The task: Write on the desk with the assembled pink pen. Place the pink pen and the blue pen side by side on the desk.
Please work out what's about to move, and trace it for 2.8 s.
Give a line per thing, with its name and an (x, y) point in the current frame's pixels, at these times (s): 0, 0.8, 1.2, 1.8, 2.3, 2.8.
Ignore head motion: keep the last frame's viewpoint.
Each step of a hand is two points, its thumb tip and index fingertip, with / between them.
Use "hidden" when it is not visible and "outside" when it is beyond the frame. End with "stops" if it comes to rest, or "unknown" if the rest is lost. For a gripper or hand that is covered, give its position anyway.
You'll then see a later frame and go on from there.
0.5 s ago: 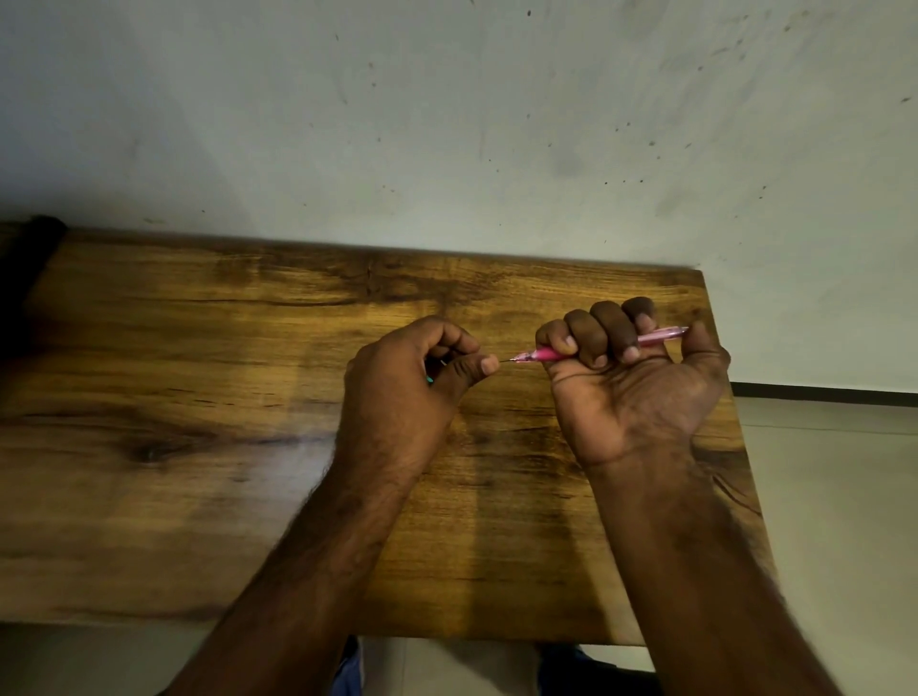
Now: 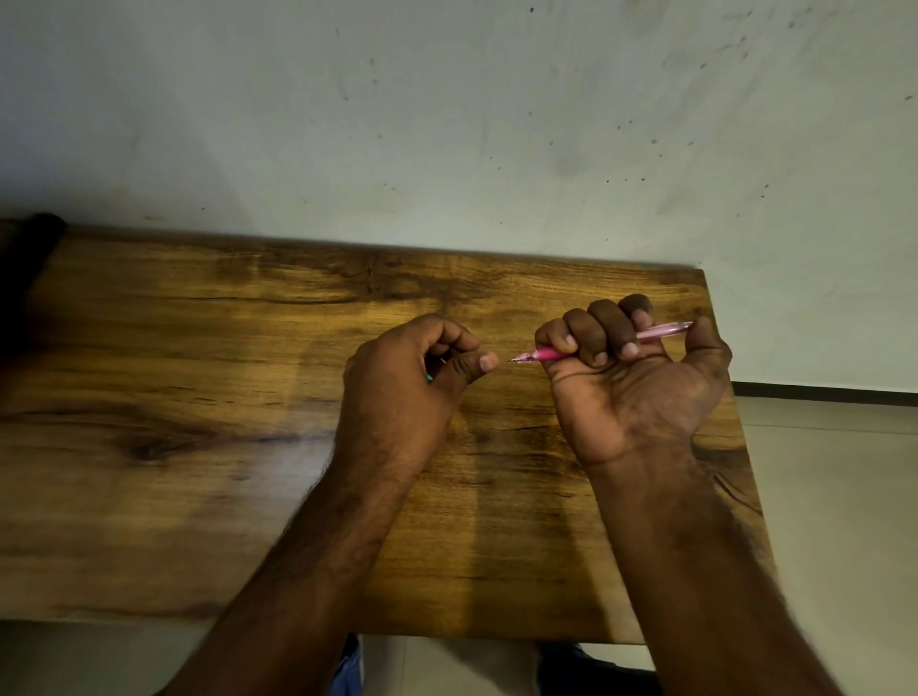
pink pen: (604, 342) (544, 336) (510, 373) (494, 399) stops
small blue pen-like lead case: (432, 377) (430, 395) (433, 396) (439, 406) stops
left hand: (495, 347)/(476, 346) (447, 370)/(431, 352) (443, 373)/(435, 358) (451, 374)/(443, 354) stops
right hand: (693, 313)/(640, 323) (546, 302)/(539, 294) (521, 329)/(515, 310) (482, 353)/(494, 341) (495, 353)/(502, 346) (497, 349)/(503, 348)

